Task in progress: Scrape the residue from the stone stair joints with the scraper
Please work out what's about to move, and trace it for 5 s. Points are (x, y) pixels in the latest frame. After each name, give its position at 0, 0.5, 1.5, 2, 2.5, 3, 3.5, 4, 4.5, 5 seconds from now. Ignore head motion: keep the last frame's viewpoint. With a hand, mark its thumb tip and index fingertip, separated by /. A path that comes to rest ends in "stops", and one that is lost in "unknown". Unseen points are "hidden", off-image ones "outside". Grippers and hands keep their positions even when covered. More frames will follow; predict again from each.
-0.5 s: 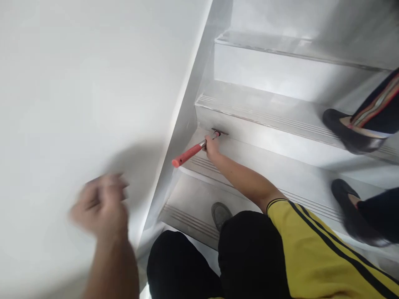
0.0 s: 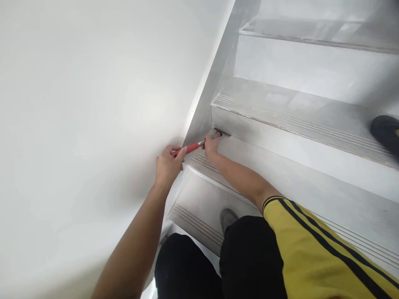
red-handled metal scraper: (198, 145) (198, 144) (245, 161) (242, 158) (238, 155) (253, 167) (243, 154) (230, 150) (237, 153) (240, 153)
left hand: (187, 150)/(183, 152) (186, 149)/(183, 154) (210, 215)/(213, 218) (206, 208)/(208, 211) (202, 209)/(205, 211) (203, 207)/(207, 208) (203, 206)/(207, 208) (203, 204)/(207, 205) (200, 205)/(204, 205) (200, 206)/(204, 206)
right hand: (207, 136)/(209, 138) (208, 135)/(208, 137) (236, 148)/(238, 151) unknown

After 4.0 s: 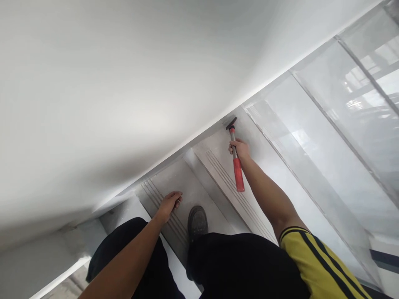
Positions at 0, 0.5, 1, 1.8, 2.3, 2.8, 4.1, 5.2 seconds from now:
red-handled metal scraper: (236, 156) (237, 162) (240, 163) (256, 185) (241, 171) (249, 177) (265, 211) (241, 200)
left hand: (182, 194)/(183, 196) (179, 193)/(180, 195) (179, 194)/(179, 196) (177, 193)/(177, 195) (175, 194)/(174, 196) (176, 194)/(176, 196) (178, 198)/(177, 199) (172, 199)/(172, 200)
right hand: (231, 145)/(234, 143) (230, 145)/(235, 142) (233, 146)/(238, 142) (248, 169)/(251, 163) (236, 157)/(238, 151) (241, 162)/(243, 155) (262, 196)/(263, 189) (238, 179)/(237, 181)

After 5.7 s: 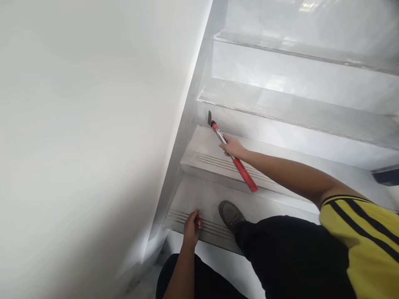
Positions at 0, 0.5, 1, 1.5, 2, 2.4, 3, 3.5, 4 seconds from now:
red-handled metal scraper: (231, 154) (221, 148) (223, 142) (223, 146) (223, 138) (224, 138) (216, 158) (224, 158) (227, 152)
right hand: (219, 146)/(219, 141) (209, 138)/(209, 137) (211, 139)/(212, 139) (211, 137)/(211, 137) (212, 133)/(212, 133) (210, 130)/(212, 129) (206, 150)/(205, 148) (208, 149)/(207, 149) (209, 147)/(209, 147)

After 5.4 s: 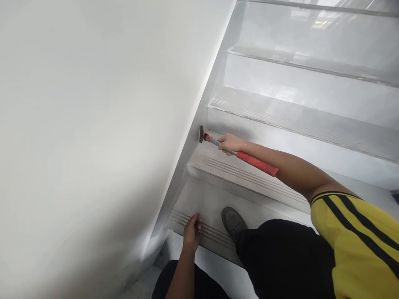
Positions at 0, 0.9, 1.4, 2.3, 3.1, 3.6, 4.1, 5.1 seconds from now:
red-handled metal scraper: (236, 153) (237, 159) (236, 158) (218, 202) (206, 209) (206, 202) (207, 194) (228, 219)
left hand: (198, 214)/(199, 214) (198, 214)/(199, 215) (196, 216)/(197, 215) (198, 190)/(204, 192) unknown
right hand: (218, 151)/(219, 150) (216, 161)/(218, 160) (213, 152)/(215, 153) (215, 209)/(214, 203) (241, 211)/(233, 204) unknown

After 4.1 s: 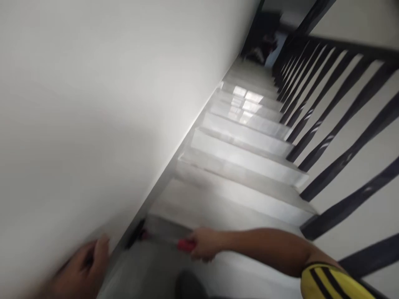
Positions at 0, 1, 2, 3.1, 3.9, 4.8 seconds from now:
red-handled metal scraper: (170, 241) (189, 277) outside (168, 287) (168, 291) (170, 280)
right hand: (196, 262)/(189, 259) (206, 286)/(205, 291) outside outside outside outside

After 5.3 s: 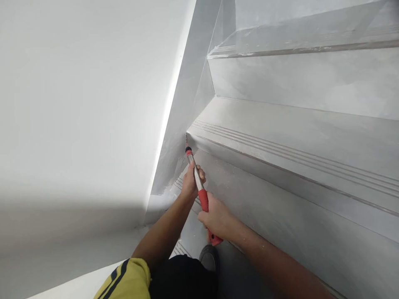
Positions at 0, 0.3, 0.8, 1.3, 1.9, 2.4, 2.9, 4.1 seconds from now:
red-handled metal scraper: (200, 187) (201, 186) (206, 179) (207, 179) (205, 184) (205, 189) (202, 194) (204, 197)
left hand: (194, 160)/(200, 168) (199, 162)/(202, 170) (200, 161)/(205, 168) (200, 161)/(206, 169) (199, 162)/(204, 170) (199, 164)/(204, 172) (197, 168)/(201, 177) (198, 171)/(200, 178)
right hand: (203, 216)/(202, 206) (205, 215)/(205, 203) (212, 209)/(211, 197) (214, 208)/(213, 197) (211, 212)/(210, 200) (210, 214)/(210, 202) unknown

